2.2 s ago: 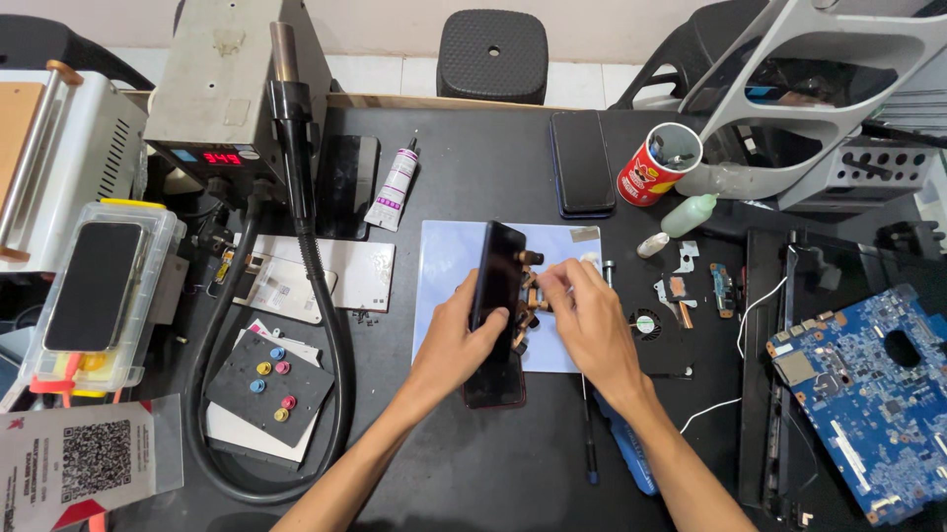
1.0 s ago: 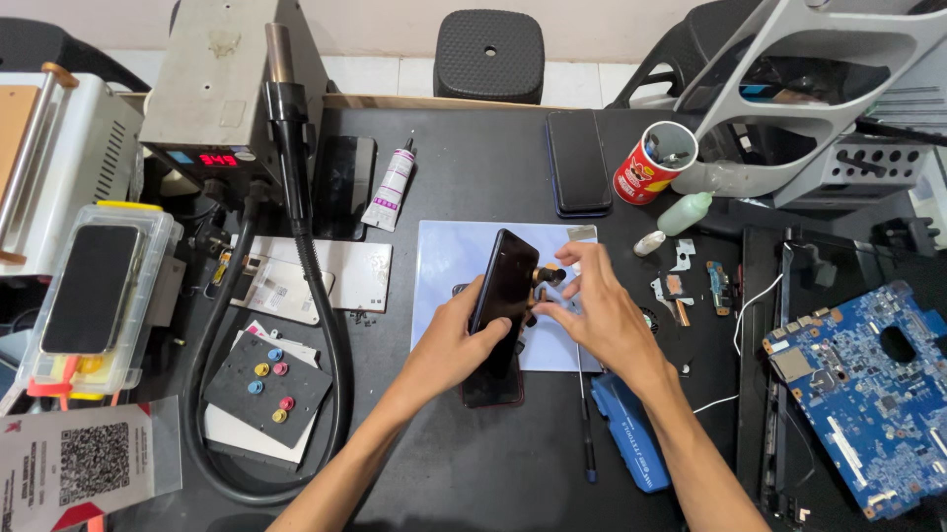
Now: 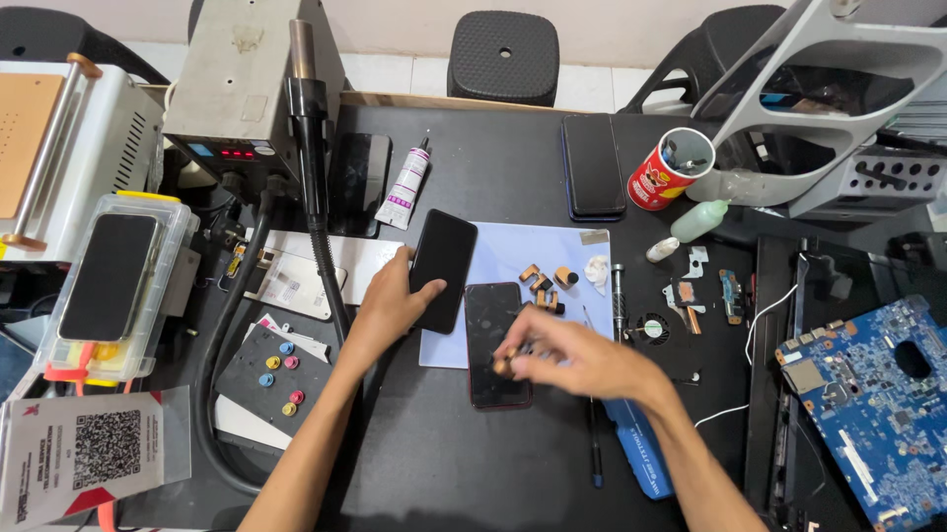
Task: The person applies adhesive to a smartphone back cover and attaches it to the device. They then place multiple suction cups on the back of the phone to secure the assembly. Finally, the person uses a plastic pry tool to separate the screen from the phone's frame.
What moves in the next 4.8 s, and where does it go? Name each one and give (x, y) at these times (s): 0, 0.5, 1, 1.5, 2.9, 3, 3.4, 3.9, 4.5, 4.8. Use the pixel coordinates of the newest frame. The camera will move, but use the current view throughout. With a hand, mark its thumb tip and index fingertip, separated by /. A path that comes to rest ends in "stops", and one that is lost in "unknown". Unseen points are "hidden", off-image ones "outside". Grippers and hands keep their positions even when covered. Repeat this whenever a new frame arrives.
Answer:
red smartphone: (496, 344) (496, 344) (496, 344) (485, 351) (497, 331) (499, 335) (497, 335) (495, 337) (502, 308) (508, 310)
copper clamp with black knob: (506, 362) (511, 342) (503, 329) (510, 317) (546, 286) (547, 290) (541, 296) (532, 308) (536, 295) (542, 294)
left hand: (446, 279)/(416, 250) (441, 284)/(410, 275) (500, 334)/(465, 272) (485, 346)/(471, 271) (506, 303)/(521, 281) (510, 306)/(527, 281) (513, 308)/(530, 285) (511, 314)/(522, 294) (523, 314)/(529, 277) (529, 311)/(532, 271)
right hand: (518, 367)/(513, 354) (514, 352)/(526, 329) (511, 336)/(522, 323) (523, 318)/(517, 321) (550, 304)/(556, 277) (548, 307)/(554, 281) (547, 308)/(547, 280) (544, 319)/(539, 296) (550, 301)/(553, 311) (561, 297)/(551, 320)

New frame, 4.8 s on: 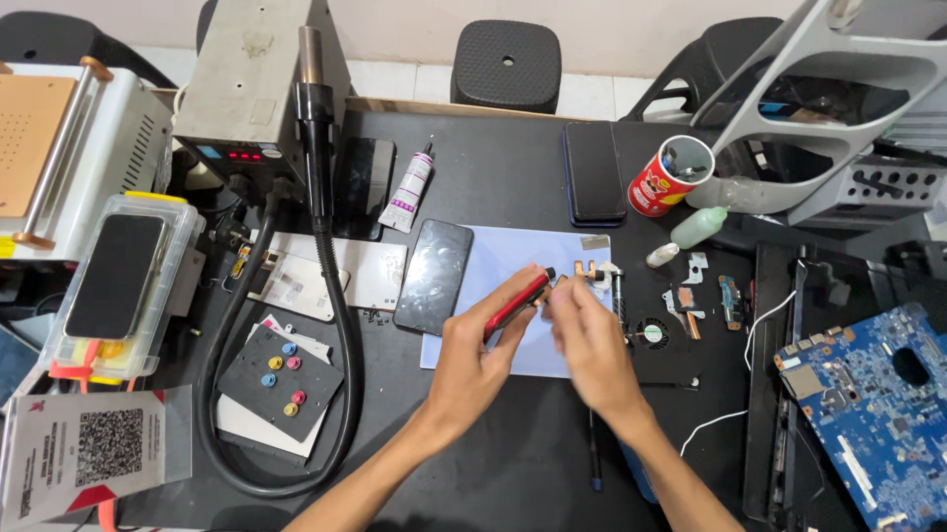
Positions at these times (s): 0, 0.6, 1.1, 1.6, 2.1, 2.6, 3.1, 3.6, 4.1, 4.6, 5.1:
red smartphone: (512, 307) (519, 314) (501, 307) (494, 312) (530, 261) (552, 274) (554, 278) (479, 307) (492, 332) (494, 345) (499, 348)
copper clamp with black knob: (545, 294) (554, 291) (540, 287) (523, 270) (588, 247) (580, 241) (573, 240) (467, 346) (464, 391) (463, 398) (470, 402)
copper clamp with black knob: hidden hidden hidden hidden hidden hidden hidden (574, 287) (561, 276) (544, 294) (535, 298)
left hand: (532, 310)/(536, 270) (534, 317)/(542, 275) (523, 305)/(531, 268) (499, 283)/(504, 261) (509, 315)/(504, 299) (477, 299)/(495, 264) (489, 303)/(501, 268) (496, 306)/(491, 299) (505, 299)/(507, 271) (513, 310)/(518, 291) (521, 317)/(526, 297)
right hand: (563, 296)/(554, 320) (565, 296)/(548, 317) (538, 313)/(543, 296) (531, 333)/(533, 331) (557, 328)/(549, 304) (572, 301)/(586, 305) (572, 295)/(581, 291) (566, 296)/(581, 280) (566, 292)/(574, 263) (550, 310)/(551, 285) (546, 315)/(545, 286)

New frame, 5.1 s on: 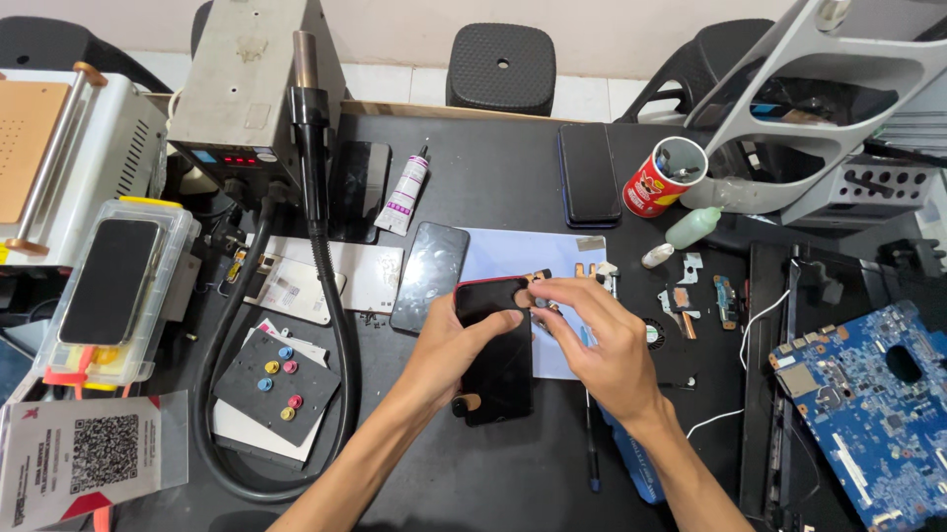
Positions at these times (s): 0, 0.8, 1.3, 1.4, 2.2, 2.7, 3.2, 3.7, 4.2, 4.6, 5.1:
red smartphone: (494, 349) (523, 332) (490, 321) (483, 314) (488, 304) (489, 313) stops
copper clamp with black knob: (466, 403) (475, 391) (480, 382) (478, 373) (479, 358) (473, 370) (473, 371) (476, 372) stops
copper clamp with black knob: (530, 299) (549, 311) (507, 263) (480, 248) (490, 240) (503, 254) (501, 254) (506, 258) stops
copper clamp with black knob: (547, 311) (547, 311) (547, 311) (547, 311) (547, 311) (543, 314) (542, 313) (547, 295) (543, 293) (544, 299) (561, 298)
left hand: (516, 318)/(520, 298) (526, 340)/(529, 283) (499, 288)/(500, 258) (477, 275)/(483, 256) (498, 299)/(503, 287) (511, 312)/(514, 291) (511, 312)/(514, 290) (513, 315)/(516, 288) (514, 314)/(515, 285) (514, 316)/(519, 291) (515, 316)/(515, 294)
right hand: (541, 316)/(539, 287) (571, 295)/(557, 330) (548, 302)/(548, 316) (526, 335)/(526, 325) (565, 292)/(567, 281) (546, 304)/(548, 292) (545, 309)/(550, 287) (549, 300)/(544, 270) (550, 295)/(544, 282) (554, 292)/(542, 279) (570, 279)/(550, 284)

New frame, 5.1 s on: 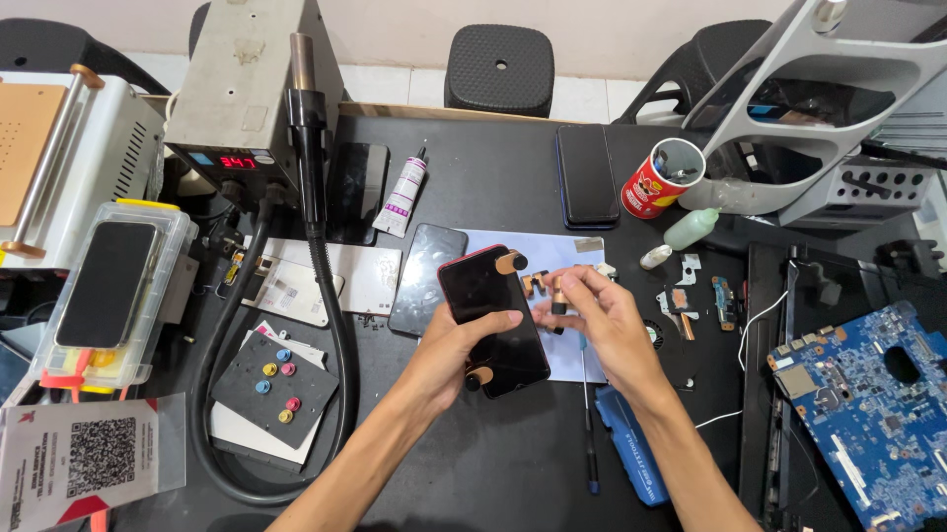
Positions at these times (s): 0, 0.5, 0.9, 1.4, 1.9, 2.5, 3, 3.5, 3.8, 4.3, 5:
red smartphone: (493, 321) (491, 322) (489, 320) (487, 318) (483, 313) (483, 312) (483, 310) (500, 303) (507, 318) (505, 314) (482, 283)
copper clamp with black knob: (479, 378) (479, 379) (477, 376) (475, 374) (472, 371) (474, 371) hidden hidden hidden hidden (469, 331)
copper clamp with black knob: (511, 263) (507, 264) (503, 261) (500, 258) (503, 257) (504, 255) (514, 266) (527, 272) (531, 282) (529, 277) (500, 215)
copper clamp with black knob: (559, 300) (545, 294) (540, 301) (536, 300) (525, 311) (526, 306) (526, 306) (536, 297) (543, 299) (537, 299) (519, 274)
left hand: (513, 319)/(513, 297) (513, 319)/(511, 294) (510, 316)/(508, 295) (507, 314)/(508, 294) (507, 309)/(509, 297) (507, 311)/(511, 299) (507, 307)/(507, 295) (518, 315)/(518, 287) (520, 317)/(517, 286) (518, 318)/(514, 287) (475, 272)/(502, 282)
right hand: (568, 281)/(548, 286) (543, 308)/(532, 280) (534, 317)/(532, 288) (539, 319)/(529, 288) (533, 321)/(528, 294) (528, 317)/(531, 295) (520, 315)/(540, 311) (545, 306)/(532, 324) (548, 294)/(534, 319) (545, 294)/(541, 332) (522, 322)/(502, 315)

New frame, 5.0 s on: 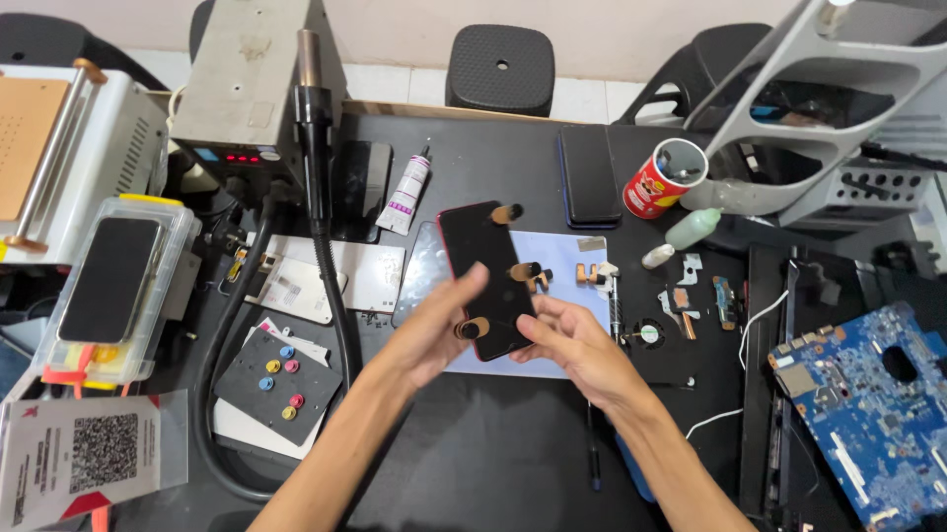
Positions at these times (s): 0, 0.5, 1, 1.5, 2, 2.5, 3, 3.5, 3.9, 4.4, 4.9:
red smartphone: (487, 281) (393, 239) (393, 238) (445, 267) (465, 275) (466, 273) (495, 292) (489, 289) (486, 288) (490, 290) (543, 337)
copper clamp with black knob: (473, 328) (398, 288) (391, 295) (436, 325) (461, 339) hidden hidden hidden hidden hidden hidden
copper clamp with black knob: (506, 213) (383, 168) (380, 163) (447, 197) (487, 218) (487, 214) (536, 251) (528, 244) (525, 245) (526, 247) (513, 281)
copper clamp with black knob: (524, 272) (424, 216) (423, 216) (479, 253) (510, 275) (510, 270) (539, 286) (534, 280) (531, 281) (532, 283) (527, 337)
copper clamp with black knob: hidden (536, 284) (519, 298) (524, 320) (534, 302) (528, 310) (539, 305) (533, 299) (532, 299) (533, 301) (517, 316)
left hand: (481, 269)/(507, 280) (422, 253)/(441, 239) (430, 266)/(437, 229) (482, 300)/(488, 252) (505, 314)/(502, 264) (504, 310)/(501, 263) (522, 314)/(527, 297) (518, 311)/(521, 299) (520, 310)/(520, 302) (520, 311)/(520, 299) (535, 385)/(553, 361)
right hand: (526, 320)/(506, 313) (544, 308)/(546, 277) (525, 329)/(526, 292) (526, 329)/(523, 311) (536, 318)/(542, 291) (529, 321)/(536, 295) (553, 286)/(544, 328) (545, 311)/(556, 322) (537, 311)/(556, 321) (548, 291)/(543, 335) (576, 297)/(567, 283)

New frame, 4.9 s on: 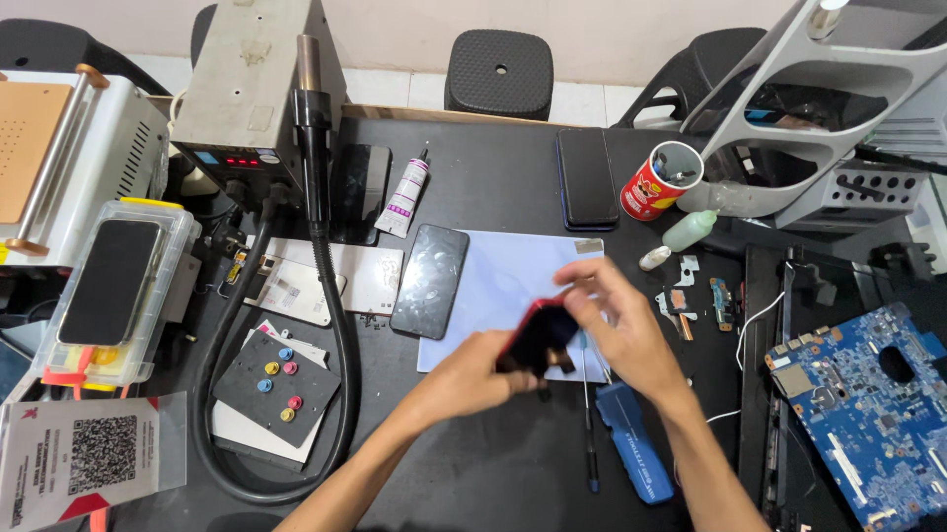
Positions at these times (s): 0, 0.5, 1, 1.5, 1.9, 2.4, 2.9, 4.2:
red smartphone: (539, 337) (548, 329) (502, 291) (503, 307) (518, 322) (494, 300) (474, 291) (473, 290)
copper clamp with black knob: hidden (565, 365) (528, 242) (527, 257) (540, 273) (515, 251) (496, 237) (492, 233)
copper clamp with black knob: (508, 281) (494, 314) (481, 347) (495, 373) (503, 385) (481, 363) (466, 352) (456, 351)
copper clamp with black knob: (523, 337) (518, 392) (468, 285) (475, 314) (487, 324) (463, 303) (445, 293) (436, 290)
copper clamp with black knob: (513, 317) (496, 334) (465, 235) (460, 265) (475, 275) (450, 256) (428, 244) (423, 242)
copper clamp with black knob: (586, 274) (586, 274) (586, 274) (586, 274) (584, 274) (576, 277) (539, 314) (533, 319)
left hand: (532, 385)/(549, 361) (495, 304)/(523, 306) (486, 285)/(511, 275) (529, 328)/(539, 287) (545, 358)/(552, 307) (523, 336)/(528, 280) (504, 322)/(505, 267) (496, 319)/(508, 268)
right hand: (570, 297)/(562, 283) (580, 289)/(562, 273) (530, 328)/(514, 295) (628, 269)/(616, 257) (583, 290)/(593, 262) (568, 293)/(588, 273) (541, 328)/(533, 304) (543, 342)/(538, 305)

